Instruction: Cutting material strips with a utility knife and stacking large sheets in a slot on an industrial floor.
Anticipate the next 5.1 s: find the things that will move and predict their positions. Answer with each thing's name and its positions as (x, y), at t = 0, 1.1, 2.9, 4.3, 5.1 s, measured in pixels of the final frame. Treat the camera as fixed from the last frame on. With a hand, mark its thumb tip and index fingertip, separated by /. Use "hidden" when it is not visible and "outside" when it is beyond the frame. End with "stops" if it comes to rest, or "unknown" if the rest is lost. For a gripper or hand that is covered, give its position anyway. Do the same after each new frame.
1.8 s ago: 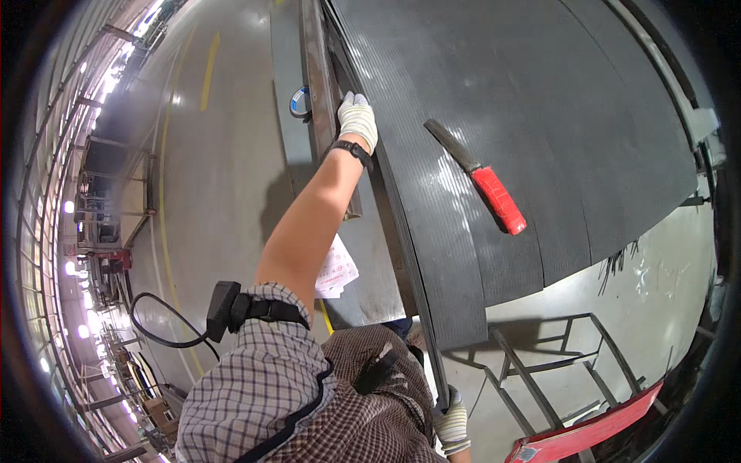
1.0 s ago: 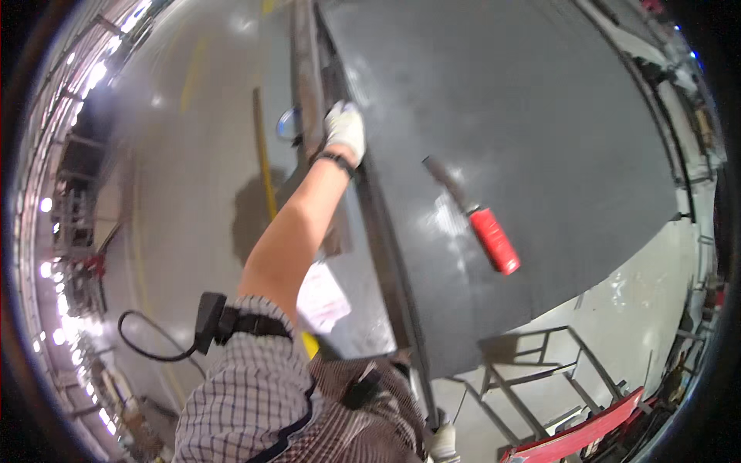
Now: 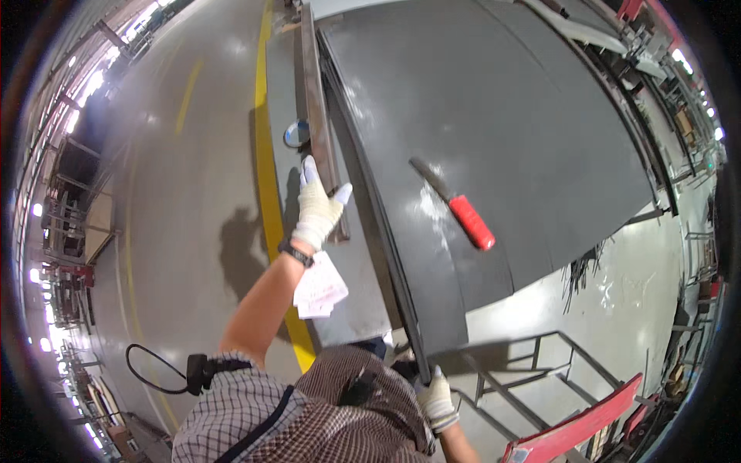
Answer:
bundle of narrow dark strips: (376, 208) (396, 244) (392, 243) (420, 275) (425, 278)
long rusty steel bar with shiny top: (317, 110) (354, 194) (361, 206) (372, 261) (372, 261)
left hand: (346, 189)/(311, 155) (406, 296)/(363, 259) (395, 251)/(351, 213) (427, 340)/(427, 341) (428, 342)/(433, 341)
right hand: (417, 377)/(425, 370) (423, 386)/(418, 384) (412, 333)/(408, 330) (438, 338)/(439, 330) (439, 337)/(438, 333)

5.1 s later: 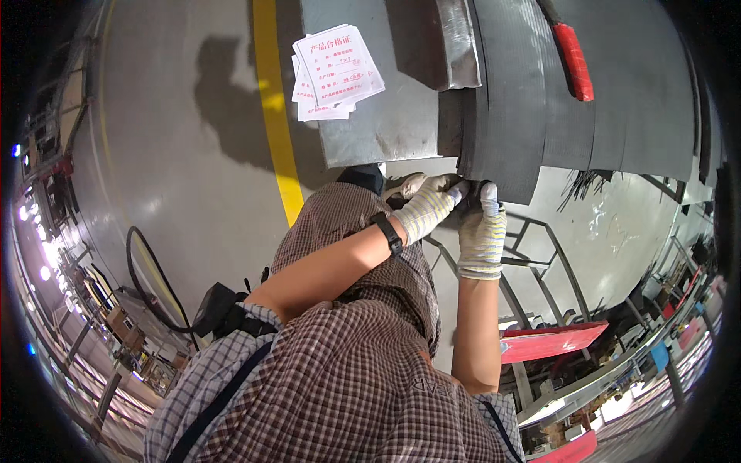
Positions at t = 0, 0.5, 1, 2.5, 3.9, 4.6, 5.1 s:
bundle of narrow dark strips: (482, 104) (487, 104) (486, 94) (474, 73) hidden hidden hidden
left hand: (464, 187)/(468, 187) (465, 177)/(472, 188) (467, 178)/(476, 188) (469, 192)/(468, 191) (190, 77)/(214, 61) (139, 10)/(142, 12) unknown
right hand: (488, 185)/(482, 179) (490, 184)/(478, 186) (493, 172)/(479, 183) (485, 151)/(475, 153) (205, 139)/(217, 132) unknown

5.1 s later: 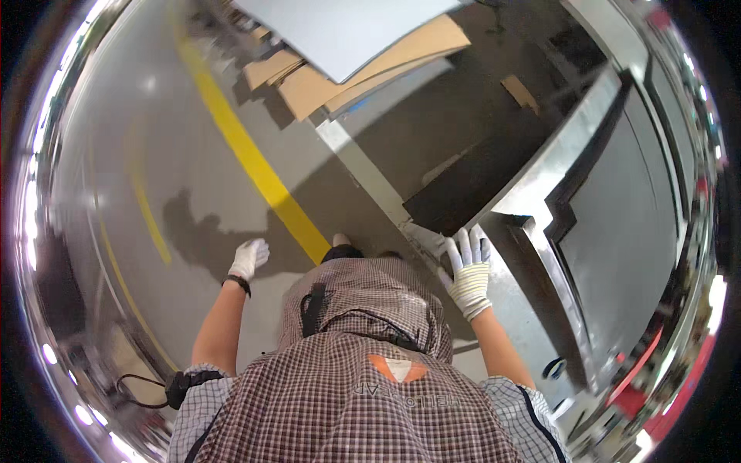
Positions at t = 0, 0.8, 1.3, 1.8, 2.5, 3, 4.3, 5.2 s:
long rusty steel bar with shiny top: (567, 301) (567, 301) (567, 301) (567, 301) (567, 301) (567, 301) (571, 380) (600, 317)
long rusty brown bar: hidden hidden hidden hidden (477, 33) (551, 50) (586, 81) (586, 81)
long gray steel bar: hidden (658, 116) (658, 116) (658, 116) (658, 116) (658, 116) (669, 159) (665, 148)
left hand: (260, 243)/(265, 243) (294, 119)/(289, 125) (390, 37)/(381, 42) (362, 37)/(349, 35) (484, 26)/(472, 31) (567, 28)/(565, 45) (644, 106)/(643, 101) (655, 112)/(651, 113)
right hand: (444, 270)/(454, 238) (455, 73)/(456, 69) (480, 99)/(479, 104) (506, 167)/(519, 185) (473, 48)/(473, 57) (521, 72)/(520, 94) (521, 351)/(495, 363) (543, 354)/(516, 365)

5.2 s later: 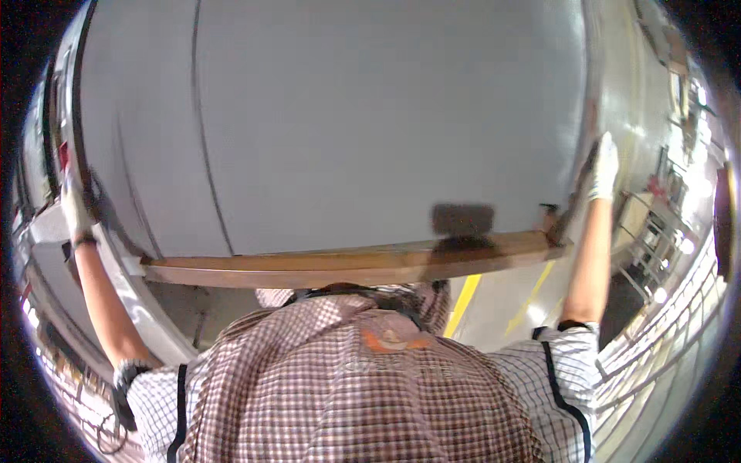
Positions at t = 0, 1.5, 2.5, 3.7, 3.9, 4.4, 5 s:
long rusty steel bar with shiny top: (591, 104) (566, 132) (566, 132) (566, 132) (566, 132) outside outside
long rusty brown bar: (353, 266) (356, 198) (361, 164) (275, 173) (294, 160) (334, 234) (334, 234)
long gray steel bar: (72, 98) (82, 59) (82, 59) (82, 59) (82, 59) (93, 31) hidden
stack of large dark ribbed sheets: (347, 98) (347, 98) (379, 54) (332, 7) stops
left hand: (71, 175)/(75, 168) (110, 216)/(118, 205) (102, 193)/(109, 185) (108, 195)/(124, 188) (107, 190)/(114, 191) (93, 76)/(90, 100) (96, 103)/(83, 128)
right hand: (604, 135)/(603, 137) (565, 206)/(556, 201) (575, 169)/(564, 162) (565, 170)/(552, 165) (562, 170)/(551, 168) (582, 66)/(585, 74) (571, 99)/(576, 110)

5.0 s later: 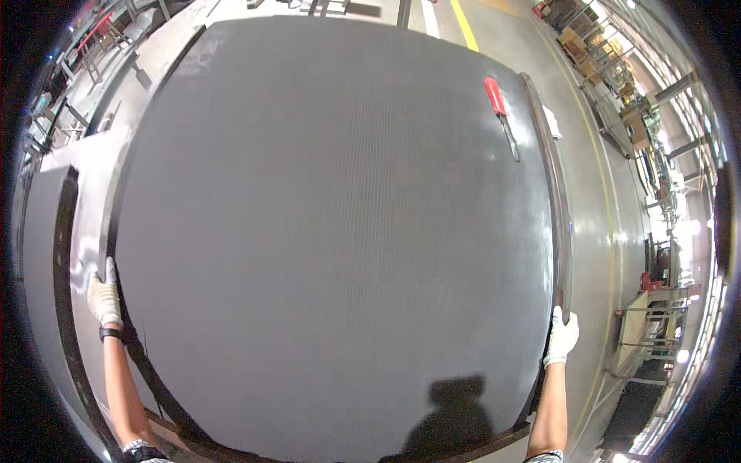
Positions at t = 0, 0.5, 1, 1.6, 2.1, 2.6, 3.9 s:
long rusty steel bar with shiny top: (562, 220) (561, 287) stops
long rusty brown bar: (469, 451) (352, 443) (362, 419) (371, 393) (383, 381) (379, 373) (320, 376)
long gray steel bar: (123, 162) (125, 211) stops
stack of large dark ribbed sheets: (342, 208) (342, 208) (342, 208) (359, 239) (370, 219) (362, 219) (349, 220)
left hand: (110, 263)/(94, 272) (104, 348)/(115, 346) (118, 346)/(123, 340) (120, 348)/(130, 344) (102, 321)/(113, 315) (102, 317)/(113, 310) (125, 335)/(130, 339)
right hand: (558, 309)/(563, 314) (538, 400)/(529, 402) (548, 388)/(533, 384) (558, 366)/(548, 365) (563, 348)/(556, 346) (568, 336)/(558, 335) (554, 353)/(546, 349)

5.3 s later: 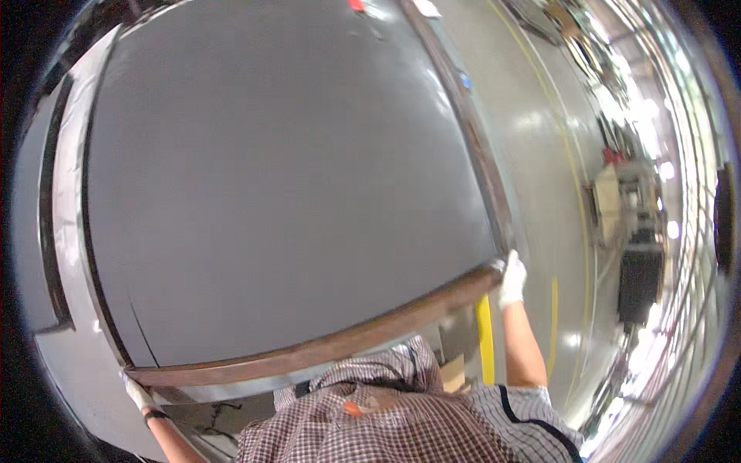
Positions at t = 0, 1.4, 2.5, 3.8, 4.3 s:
long rusty brown bar: (330, 346) (333, 285) hidden hidden hidden
left hand: (119, 366)/(124, 361) (105, 330)/(114, 325) (348, 260)/(340, 256) outside/(335, 4) outside
right hand: (513, 249)/(502, 255) (509, 206)/(494, 212) (484, 285)/(481, 285) (486, 65)/(486, 68) outside

